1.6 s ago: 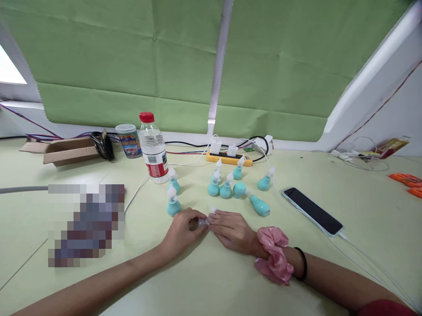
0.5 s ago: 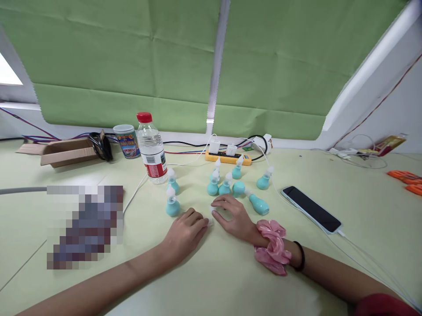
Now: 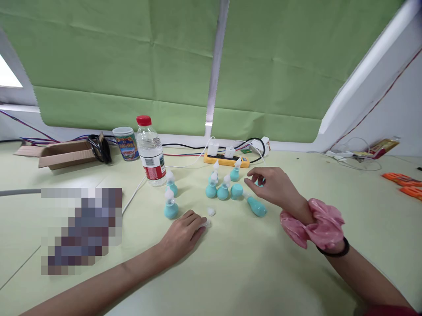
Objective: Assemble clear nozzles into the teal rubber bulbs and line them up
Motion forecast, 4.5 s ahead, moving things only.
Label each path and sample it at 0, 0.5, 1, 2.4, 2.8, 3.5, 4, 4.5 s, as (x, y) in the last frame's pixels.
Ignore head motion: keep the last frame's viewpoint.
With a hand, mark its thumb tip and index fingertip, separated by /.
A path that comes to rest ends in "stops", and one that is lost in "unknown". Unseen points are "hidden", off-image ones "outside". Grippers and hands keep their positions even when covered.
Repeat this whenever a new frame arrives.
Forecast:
teal rubber bulb: (237, 191) (235, 192) (223, 216) (228, 224) (225, 223) (229, 217) (242, 204) (224, 233)
clear plastic nozzle: (206, 225) (203, 229) (196, 214) (206, 222) (205, 224) (213, 222) (222, 206) (205, 231)
left hand: (203, 226)/(208, 223) (203, 230)/(205, 230) (197, 218)/(203, 206) (209, 224)/(211, 226) (207, 230)/(209, 221) (206, 231)/(216, 215) (211, 220)/(216, 217) (200, 230)/(202, 232)
right hand: (248, 180)/(249, 180) (239, 191)/(236, 178) (231, 226)/(229, 211) (227, 220)/(219, 216) (219, 228)/(214, 223) (220, 237)/(219, 222) (228, 216)/(228, 208) (212, 240)/(210, 229)

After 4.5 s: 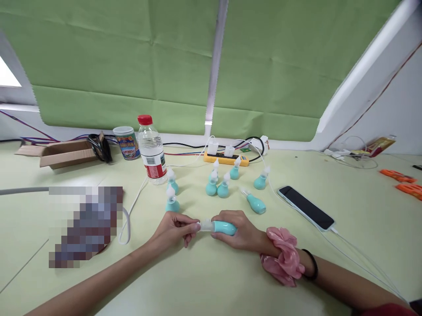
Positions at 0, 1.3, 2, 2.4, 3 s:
teal rubber bulb: (224, 228) (221, 230) (190, 183) stops
teal bulb with clear nozzle: (172, 203) (172, 203) (170, 199) (167, 182) (165, 187)
clear plastic nozzle: (206, 226) (207, 223) (188, 174) (189, 175) (191, 173)
left hand: (201, 225)/(203, 228) (200, 220)/(206, 210) (178, 192)/(166, 172) (179, 181)/(175, 183) (176, 182)/(171, 184)
right hand: (213, 236)/(211, 225) (208, 238)/(207, 231) (188, 182)/(188, 175) (190, 184)/(190, 166) (193, 186)/(196, 162)

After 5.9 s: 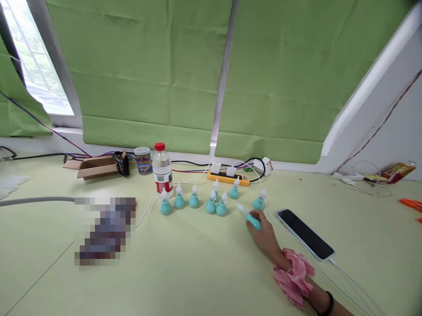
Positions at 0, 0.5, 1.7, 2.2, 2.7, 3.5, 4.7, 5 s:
teal rubber bulb: (254, 222) (233, 238) (208, 233) (203, 239) (202, 240) (200, 241) stops
clear plastic nozzle: (243, 212) (222, 229) (200, 220) (195, 224) stops
right hand: (250, 222)/(250, 216) (228, 239)/(226, 228) (203, 219)/(203, 217) (197, 222)/(196, 221) (197, 222)/(198, 220) (198, 222)/(199, 220) (196, 224)/(197, 222) (196, 224)/(197, 224)

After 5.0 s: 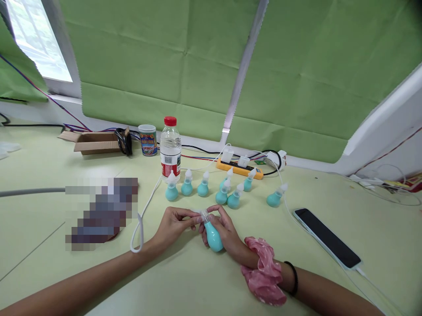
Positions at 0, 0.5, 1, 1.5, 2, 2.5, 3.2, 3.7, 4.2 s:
teal rubber bulb: (214, 237) (211, 240) (212, 236) (212, 236) (215, 237) (216, 231) (213, 252) (220, 220) (220, 212)
clear plastic nozzle: (205, 217) (203, 219) (205, 216) (205, 217) (206, 216) (204, 224) (194, 231) hidden hidden
left hand: (204, 219)/(206, 224) (200, 218)/(202, 218) (203, 218)/(206, 226) (203, 219)/(205, 225) (197, 220)/(197, 226) (192, 217)/(196, 216) (194, 211)/(186, 235) (200, 225)/(208, 214) (200, 225)/(206, 223)
right hand: (210, 214)/(210, 214) (209, 217)/(209, 217) (211, 215)/(211, 215) (211, 215)/(210, 215) (216, 212)/(217, 213) (200, 235)/(202, 232) (198, 254)/(205, 253) (217, 219)/(214, 214) (218, 210)/(220, 206)

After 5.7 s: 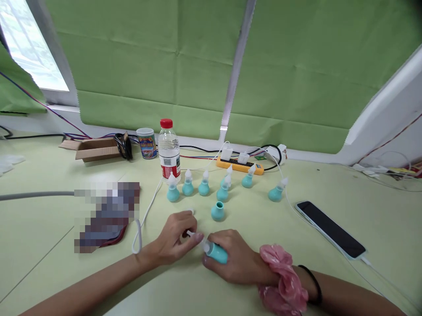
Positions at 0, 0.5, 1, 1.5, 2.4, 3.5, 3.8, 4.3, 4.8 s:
teal rubber bulb: (218, 254) (222, 254) (218, 239) (221, 246) (219, 235) (222, 235) (228, 231) (222, 236) (221, 249)
clear plastic nozzle: (208, 247) (210, 245) (207, 231) (211, 227) (210, 221) (214, 223) (220, 218) (209, 229) (209, 233)
left hand: (202, 231)/(191, 240) (202, 220)/(201, 218) (203, 233)/(211, 221) (203, 228)/(213, 221) (203, 227)/(207, 223) (209, 225)/(209, 232) (201, 216)/(201, 219) (203, 210)/(209, 211) (218, 229)/(206, 249)
right hand: (207, 257)/(214, 258) (206, 260)/(211, 256) (208, 242)/(212, 243) (209, 232)/(208, 238) (211, 233)/(209, 223) (213, 233)/(213, 222) (217, 229)/(217, 220) (209, 238)/(212, 237) (205, 258)/(210, 261)

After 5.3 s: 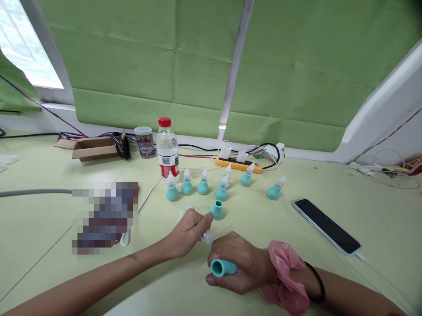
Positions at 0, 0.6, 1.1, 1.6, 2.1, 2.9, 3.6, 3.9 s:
teal rubber bulb: (217, 210) (217, 210) (217, 210) (225, 201) (239, 190) hidden hidden hidden
teal rubber bulb: (224, 268) (241, 208) (245, 202) (251, 197) (256, 192) hidden hidden (281, 187)
left hand: (212, 212)/(201, 236) (201, 222)/(210, 217) (201, 222)/(210, 216) (199, 222)/(207, 217) (199, 221)/(208, 219) (248, 200)/(254, 193) (253, 208)/(253, 207) (250, 204)/(253, 196)
right hand: (210, 277)/(214, 271) (241, 204)/(238, 202) (240, 194)/(241, 188) (227, 201)/(227, 193) (263, 190)/(261, 190) (282, 150)/(284, 153) unknown

